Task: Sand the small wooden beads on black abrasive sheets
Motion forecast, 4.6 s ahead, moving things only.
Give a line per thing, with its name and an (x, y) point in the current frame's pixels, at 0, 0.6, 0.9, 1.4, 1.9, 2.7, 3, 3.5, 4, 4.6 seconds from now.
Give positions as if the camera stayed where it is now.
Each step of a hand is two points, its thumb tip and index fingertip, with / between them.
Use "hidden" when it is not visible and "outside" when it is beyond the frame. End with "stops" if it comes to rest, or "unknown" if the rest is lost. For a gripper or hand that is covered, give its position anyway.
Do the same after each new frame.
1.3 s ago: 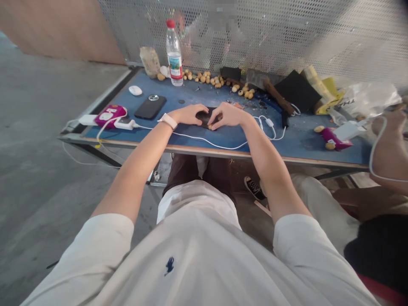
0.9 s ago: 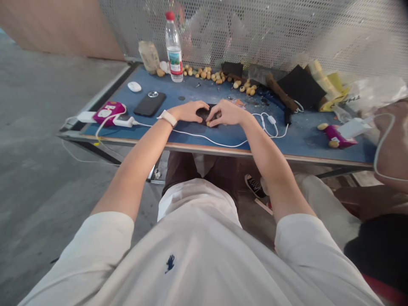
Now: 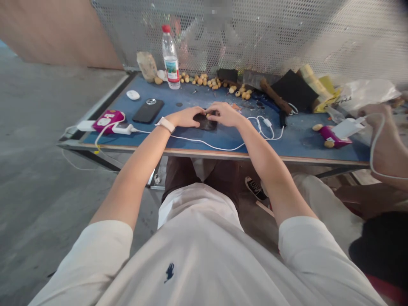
black sandpaper sheet: (205, 122) (205, 116) stops
small wooden bead: (207, 116) (214, 105) (213, 108) (212, 117) (212, 118) (211, 116) (212, 120) (211, 114) stops
right hand: (204, 119)/(203, 116) (207, 108)/(208, 102) (210, 114)/(211, 108) (210, 120)/(210, 117) (209, 121)/(209, 118) (208, 118)/(207, 118) (208, 121)/(207, 120) (208, 116)/(207, 116) (205, 118)/(206, 117) (206, 117)/(204, 114)

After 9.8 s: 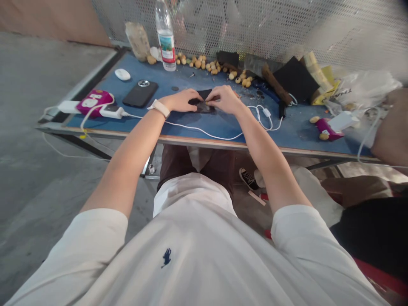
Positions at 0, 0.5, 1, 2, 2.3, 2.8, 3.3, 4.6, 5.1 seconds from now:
small wooden bead: (208, 102) (208, 103) (209, 102) (210, 98) (211, 105) (212, 106) (213, 103) (214, 103) (216, 107)
right hand: (201, 108)/(201, 104) (202, 107)/(202, 106) (203, 105)/(204, 103) (200, 102)/(203, 100) (202, 108)/(206, 106) (204, 110)/(207, 108) (204, 107)/(207, 105) (209, 106)/(209, 105) (208, 106)/(210, 105)

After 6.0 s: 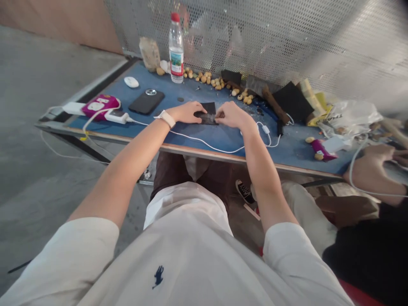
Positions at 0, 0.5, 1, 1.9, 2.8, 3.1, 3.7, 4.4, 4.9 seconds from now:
small wooden bead: (217, 120) (217, 120) (217, 121) (213, 120) (221, 95) (221, 96) (220, 99) (217, 110) (214, 114)
right hand: (211, 120)/(213, 119) (210, 121)/(212, 118) (215, 123)/(212, 122) (208, 124)/(206, 121) (221, 92)/(216, 90) (221, 93)/(218, 91) (216, 98)/(220, 95) (209, 115)/(212, 108) (208, 119)/(209, 117)

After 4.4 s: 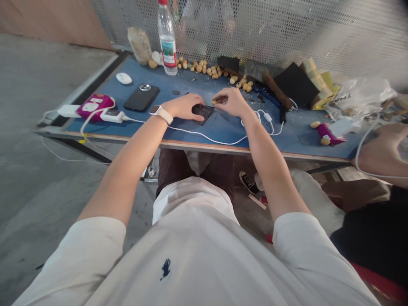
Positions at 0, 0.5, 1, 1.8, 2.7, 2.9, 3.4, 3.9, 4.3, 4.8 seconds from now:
small wooden bead: (215, 102) (212, 107) (209, 113) (210, 110) (208, 108) (206, 113) (210, 105) (208, 104) (212, 107) (212, 106)
left hand: (204, 120)/(207, 107) (204, 121)/(207, 108) (203, 121)/(208, 109) (204, 121)/(208, 108) (204, 121)/(207, 106) (204, 122)/(209, 100) (204, 122)/(211, 95) (203, 121)/(209, 95) stops
right hand: (207, 108)/(210, 101) (207, 113)/(207, 110) (206, 116)/(205, 112) (207, 117)/(206, 113) (204, 114)/(202, 112) (204, 114)/(202, 113) (202, 109)/(204, 109) stops

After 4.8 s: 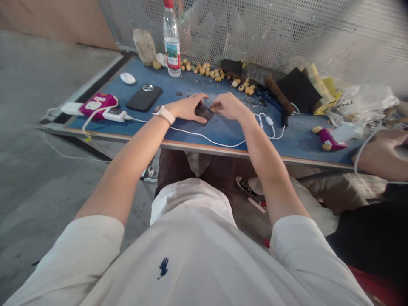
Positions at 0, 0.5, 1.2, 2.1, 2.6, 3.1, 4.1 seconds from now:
black sandpaper sheet: (203, 112) (202, 112) (201, 112) (197, 111) (198, 94) (201, 98) (206, 107)
small wooden bead: (214, 108) (214, 103) (214, 95) (213, 94) (219, 85) (220, 86) (214, 106)
left hand: (204, 123)/(209, 98) (204, 123)/(209, 99) (204, 123)/(208, 98) (201, 105)/(204, 98) (193, 75)/(195, 74) unknown

